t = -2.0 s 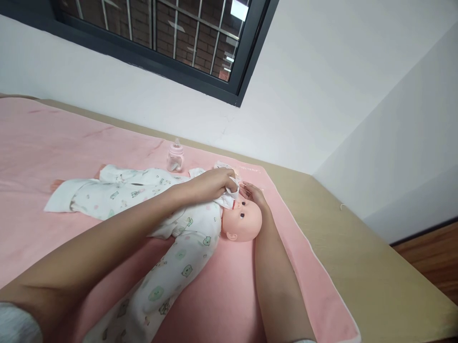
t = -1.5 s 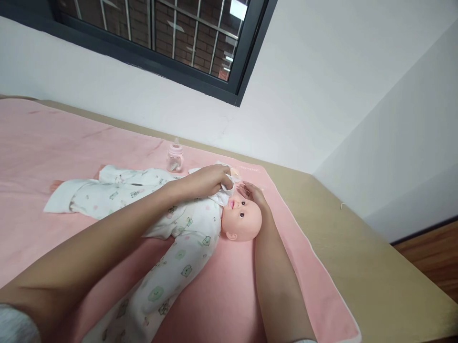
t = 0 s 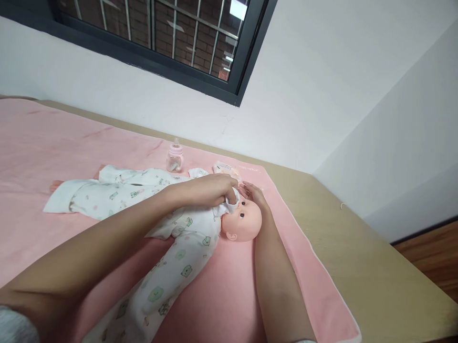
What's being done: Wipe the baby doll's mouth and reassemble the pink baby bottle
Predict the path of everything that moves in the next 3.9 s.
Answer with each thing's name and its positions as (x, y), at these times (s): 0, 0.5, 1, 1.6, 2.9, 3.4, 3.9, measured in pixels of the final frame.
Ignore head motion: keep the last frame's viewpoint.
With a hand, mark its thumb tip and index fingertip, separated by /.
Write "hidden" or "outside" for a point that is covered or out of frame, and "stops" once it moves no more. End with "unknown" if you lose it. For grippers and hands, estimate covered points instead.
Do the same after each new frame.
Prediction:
white wipe: (231, 201) (219, 172) (218, 180) (246, 172) (229, 168) stops
left hand: (214, 195)/(221, 210) (211, 171)/(213, 178) (207, 161)/(216, 168) (180, 141)/(185, 134) (159, 128)/(164, 128) unknown
right hand: (244, 184)/(245, 181) (253, 167)/(253, 165) (216, 169)/(222, 167) (253, 162)/(254, 157) (244, 169)/(243, 164) (246, 176)/(247, 185) (244, 180)/(244, 182)

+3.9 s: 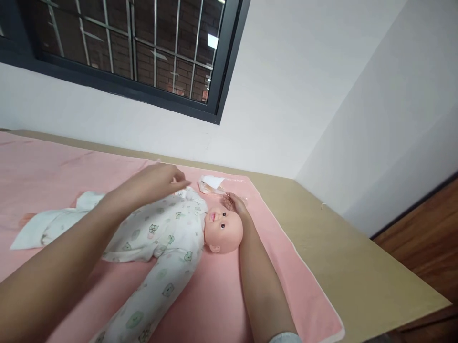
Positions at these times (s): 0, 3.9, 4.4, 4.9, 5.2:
pink baby bottle: (155, 173) (155, 173) (159, 175) (167, 170) (196, 166)
clear bottle cap: (244, 201) (244, 201) (244, 201) (245, 181) (246, 161)
left hand: (190, 181)/(182, 189) (194, 166)/(192, 169) (167, 172)/(159, 161) (174, 173)/(171, 162) (196, 174)/(197, 149)
right hand: (227, 192)/(228, 194) (244, 187)/(243, 187) (253, 192)/(257, 190) unknown

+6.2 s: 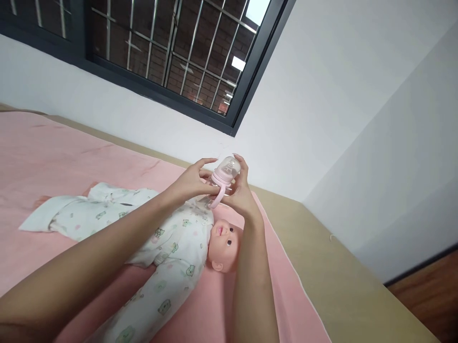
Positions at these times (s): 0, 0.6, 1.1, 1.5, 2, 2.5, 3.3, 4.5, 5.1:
pink baby bottle: (220, 181) (255, 204) (251, 211) stops
clear bottle cap: (230, 168) (267, 198) (259, 203) stops
left hand: (222, 191)/(218, 160) (176, 163)/(174, 159) (163, 159)/(159, 157) (163, 157)/(160, 157) (168, 165)/(162, 167) (154, 160)/(145, 167) (157, 164)/(152, 165) stops
right hand: (210, 199)/(232, 153) (254, 200)/(271, 189) (251, 210)/(261, 196) (251, 211)/(261, 195) (250, 211)/(263, 196) (250, 211)/(265, 199) (256, 226)/(253, 221) (256, 227)/(254, 221) (258, 225)/(257, 218)

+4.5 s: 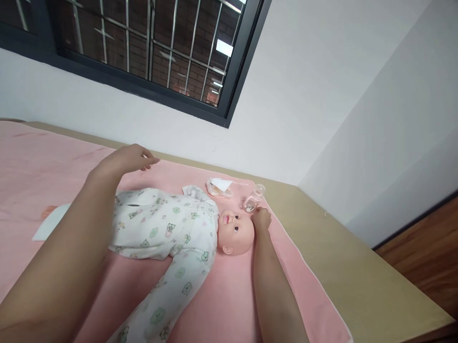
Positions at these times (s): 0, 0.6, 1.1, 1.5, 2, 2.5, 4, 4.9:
pink baby bottle: (253, 199) (253, 199) (252, 199) (241, 178) (212, 179) (210, 179) (208, 184) (185, 162)
clear bottle cap: (260, 191) (260, 191) (260, 191) (257, 167) (227, 164) (227, 176) (226, 182) (253, 207)
left hand: (160, 162)/(153, 165) (161, 163)/(154, 165) (175, 166)/(168, 168) (215, 180)/(212, 160) (218, 193)/(222, 182) (205, 189)/(212, 177) (197, 192)/(206, 185) (187, 172)/(184, 164)
right hand: (258, 213)/(255, 208) (259, 211)/(258, 205) (254, 190)/(266, 184) (253, 168)/(261, 157) (219, 168)/(228, 151) (217, 174)/(225, 165) (217, 185)/(222, 172) (250, 206)/(256, 196)

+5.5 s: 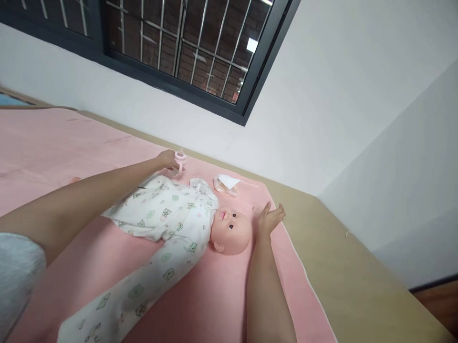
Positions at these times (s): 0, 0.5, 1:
right hand: (270, 202)/(279, 202) (273, 202)/(275, 198) (262, 198)/(257, 194)

